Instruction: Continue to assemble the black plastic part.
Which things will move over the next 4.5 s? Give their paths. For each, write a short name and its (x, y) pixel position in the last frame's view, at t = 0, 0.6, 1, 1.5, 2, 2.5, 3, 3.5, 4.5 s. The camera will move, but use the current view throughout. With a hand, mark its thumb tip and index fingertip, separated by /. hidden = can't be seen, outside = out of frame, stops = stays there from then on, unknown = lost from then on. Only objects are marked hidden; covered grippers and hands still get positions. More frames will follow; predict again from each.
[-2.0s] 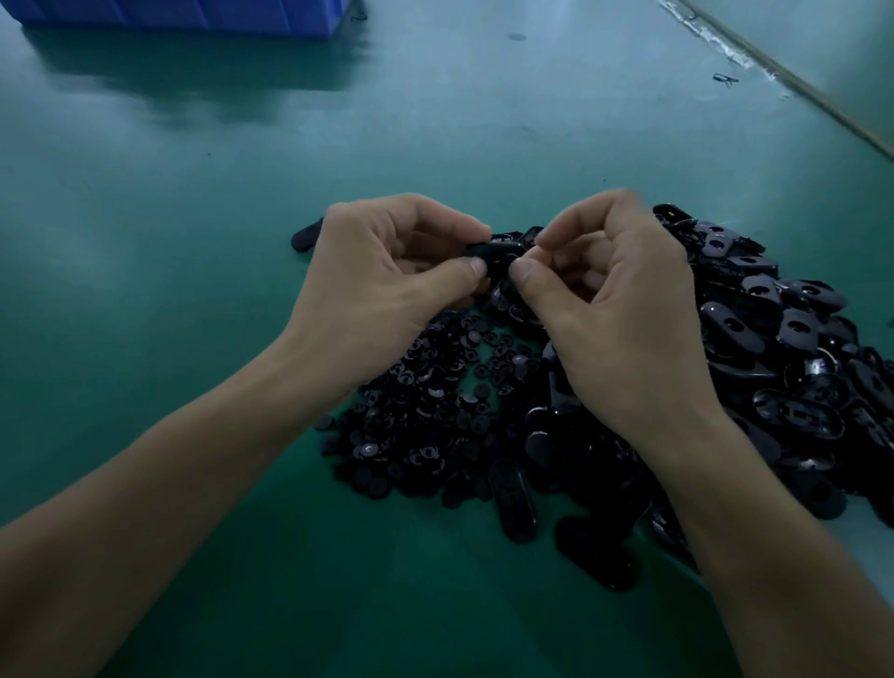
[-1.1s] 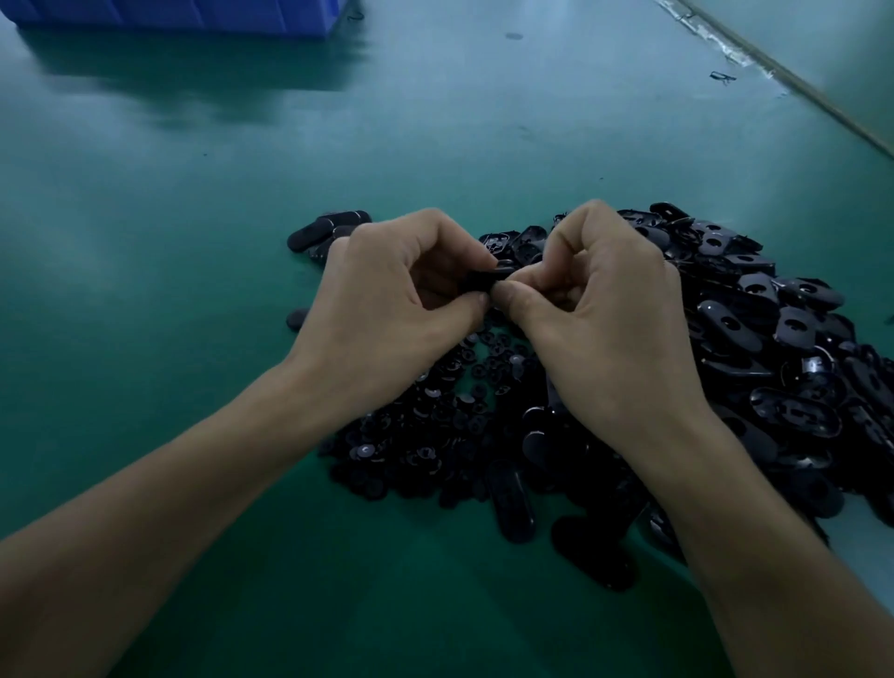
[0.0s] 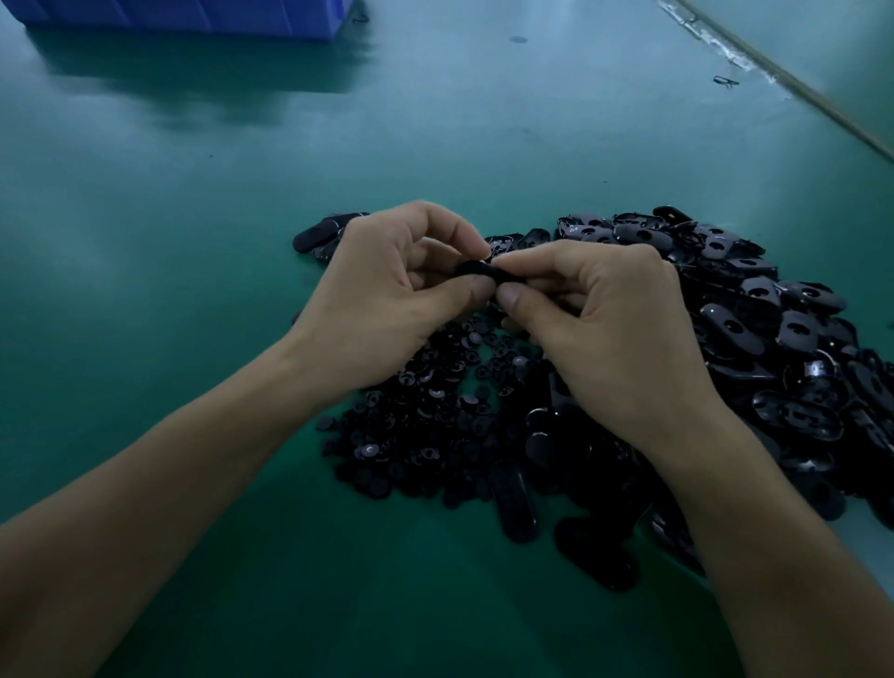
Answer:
black oval plastic part: (487, 273) (491, 285) (450, 266) (389, 265) (368, 261) hidden hidden hidden hidden
black oval plastic part: hidden hidden hidden hidden hidden (538, 286) (521, 275) (481, 262) (496, 261)
left hand: (486, 290)/(483, 261) (497, 301)/(499, 266) (456, 270)/(451, 252) (401, 256)/(392, 247) (397, 249)/(380, 242) (451, 261)/(438, 268) (457, 268)/(448, 278) (457, 229)/(458, 270) (486, 259)/(483, 252)
right hand: (504, 284)/(487, 253) (508, 295)/(492, 274) (566, 240)/(549, 213) (540, 289)/(559, 258) (540, 287)/(537, 240) (564, 275)/(553, 270) (550, 271)/(548, 272) (500, 250)/(484, 253) (520, 244)/(510, 247)

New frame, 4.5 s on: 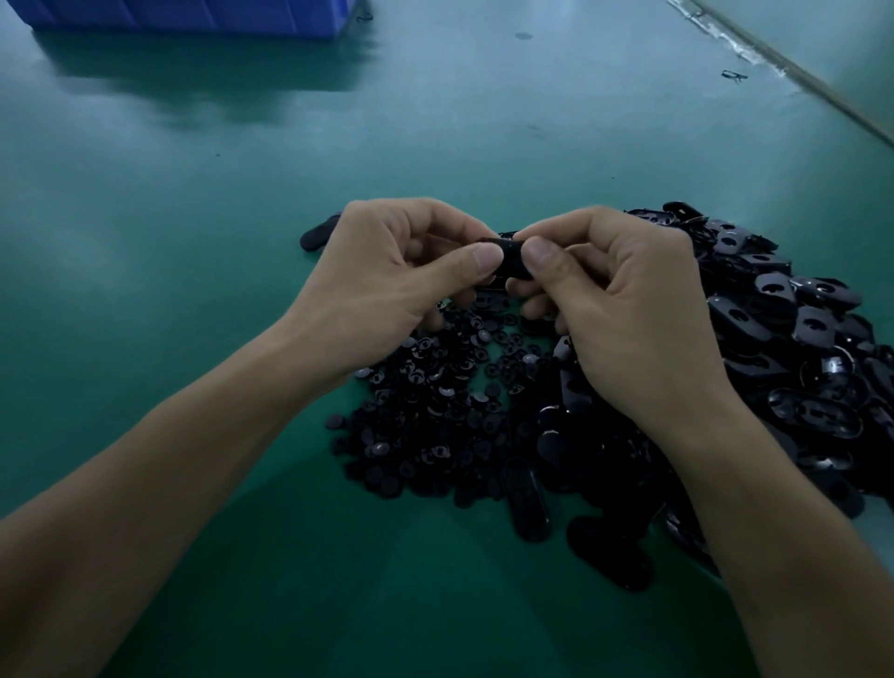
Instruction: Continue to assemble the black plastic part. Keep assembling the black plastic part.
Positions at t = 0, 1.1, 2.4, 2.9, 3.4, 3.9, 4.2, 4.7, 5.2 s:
black oval plastic part: (506, 257) (466, 223) (480, 250) (500, 258) (499, 257) (502, 248) (497, 256) stops
left hand: (496, 255)/(493, 248) (447, 228)/(457, 206) (460, 256)/(470, 235) (489, 270)/(500, 245) (489, 274)/(500, 246) (495, 255)/(515, 225) (486, 260)/(514, 233) (488, 262)/(509, 236) (494, 274)/(511, 246)
right hand: (531, 240)/(520, 243) (462, 329)/(476, 332) (505, 266)/(500, 262) (513, 257)/(508, 242) (511, 260)/(507, 252) (516, 250)/(517, 247) (508, 266)/(504, 251) (510, 260)/(502, 250) (512, 265)/(510, 256)

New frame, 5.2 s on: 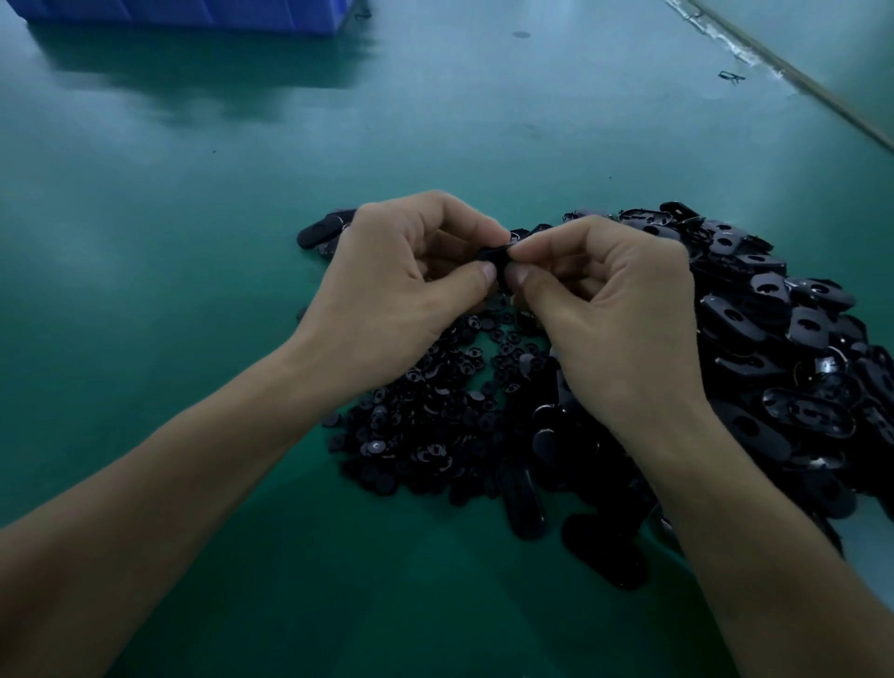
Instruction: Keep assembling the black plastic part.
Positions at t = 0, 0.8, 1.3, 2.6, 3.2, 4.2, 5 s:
black oval plastic part: (499, 259) (492, 249) (486, 259) (496, 262) (496, 264) (483, 274) (493, 280)
left hand: (492, 273)/(509, 245) (499, 264)/(506, 252) (483, 271)/(493, 253) (483, 278)/(498, 250) (491, 283)/(509, 253) (484, 279)/(497, 261) (492, 293)/(496, 275)
right hand: (510, 265)/(508, 255) (501, 258)/(514, 248) (506, 265)/(498, 259) (520, 261)/(512, 249) (510, 265)/(503, 258) (502, 283)/(487, 261) (500, 291)/(492, 272)

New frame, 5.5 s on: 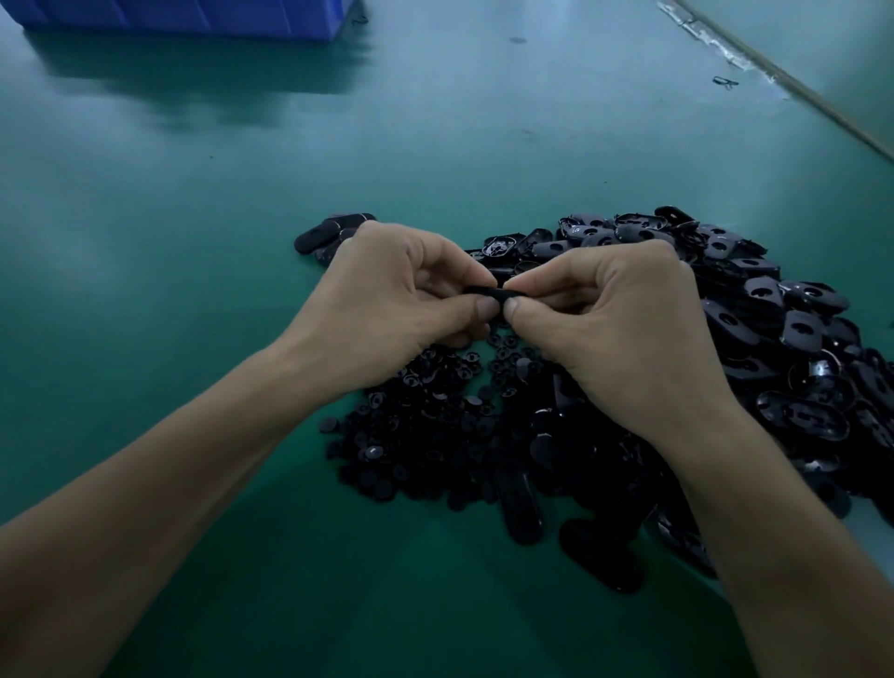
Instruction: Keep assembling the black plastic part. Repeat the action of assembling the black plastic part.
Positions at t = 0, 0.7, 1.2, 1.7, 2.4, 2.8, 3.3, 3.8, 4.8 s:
black oval plastic part: (494, 295) (375, 250) (356, 243) hidden hidden hidden hidden hidden hidden
black oval plastic part: hidden hidden hidden (473, 261) (499, 268) (488, 257) (459, 263) (462, 251) (480, 280)
left hand: (491, 310)/(493, 295) (377, 242)/(368, 236) (382, 244)/(373, 231) (458, 230)/(450, 288) (478, 259)/(480, 261) (490, 263)/(467, 225) (466, 248)/(467, 231) (476, 267)/(458, 224) (483, 291)/(485, 265)
right hand: (503, 301)/(496, 290) (545, 275)/(526, 262) (488, 302)/(490, 289) (478, 250)/(484, 249) (517, 265)/(503, 248) (502, 272)/(506, 261) (471, 322)/(480, 320) (467, 335)/(466, 345) (506, 278)/(492, 279)

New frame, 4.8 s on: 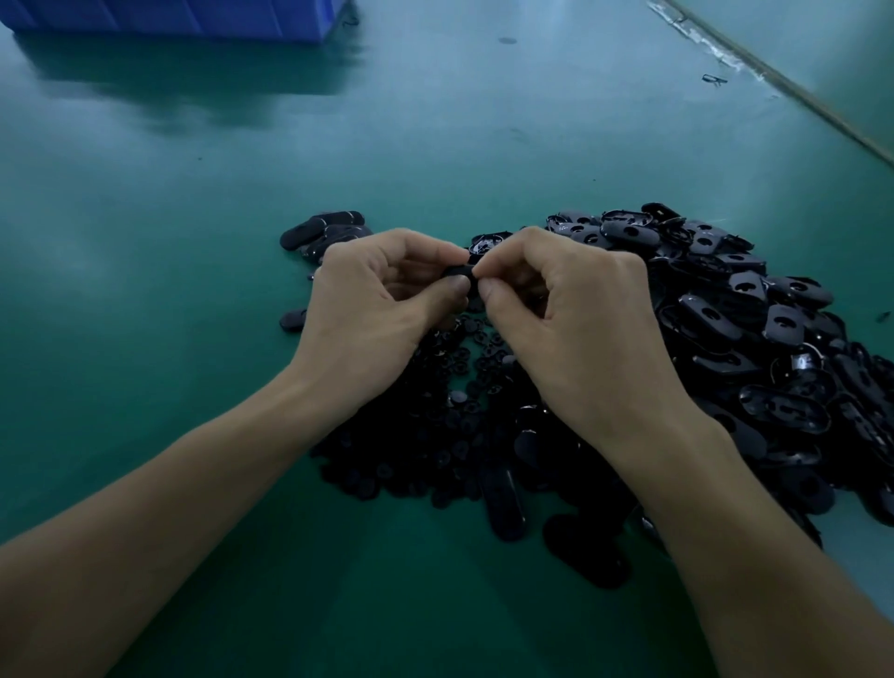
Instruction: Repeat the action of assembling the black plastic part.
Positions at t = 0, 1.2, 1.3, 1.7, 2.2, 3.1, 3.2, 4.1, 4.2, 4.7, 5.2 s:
black oval plastic part: (462, 275) (476, 265) (477, 266) (473, 264) (459, 265) (478, 278) (478, 279) (365, 239) (361, 246) (340, 242) hidden
left hand: (467, 287)/(468, 261) (472, 283)/(475, 259) (473, 285)/(477, 259) (472, 280)/(477, 258) (473, 277)/(465, 253) (480, 298)/(478, 274) (478, 296)/(476, 271) (370, 228)/(361, 212) (369, 234)/(357, 219) (367, 238)/(349, 229) (411, 237)/(400, 235)
right hand: (488, 273)/(474, 275) (493, 267)/(489, 262) (494, 262)/(490, 260) (489, 264)/(480, 255) (487, 269)/(469, 244) (488, 286)/(491, 281) (493, 285)/(489, 280) (528, 249)/(500, 228) (538, 247)/(507, 230) (537, 259)/(535, 246) (540, 252)/(527, 232)

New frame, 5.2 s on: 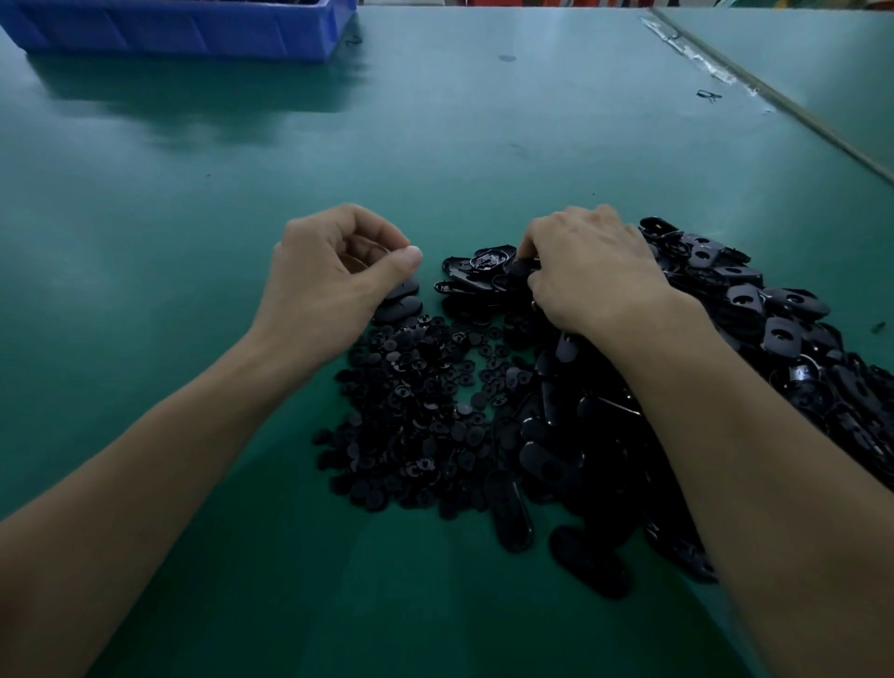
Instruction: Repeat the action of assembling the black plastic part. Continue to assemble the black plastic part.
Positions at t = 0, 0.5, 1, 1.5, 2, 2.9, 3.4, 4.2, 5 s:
black oval plastic part: (525, 271) (475, 274) (478, 263) (474, 253) (426, 253) (452, 257) (462, 274) (460, 279) (482, 275)
left hand: (417, 251)/(407, 250) (461, 268)/(453, 249) (469, 267)/(459, 257) (479, 272)/(471, 220) (432, 249)/(443, 217) (456, 272)/(457, 255) (449, 282)/(460, 245) (447, 282)/(450, 254) (472, 292)/(471, 268)
right hand: (542, 264)/(529, 245) (479, 272)/(467, 267) (480, 278)/(497, 251) (478, 266)/(493, 236) (452, 368)/(444, 359) (492, 322)/(483, 324) (489, 286)/(469, 302) (492, 299)/(473, 293) (495, 277)/(498, 264)

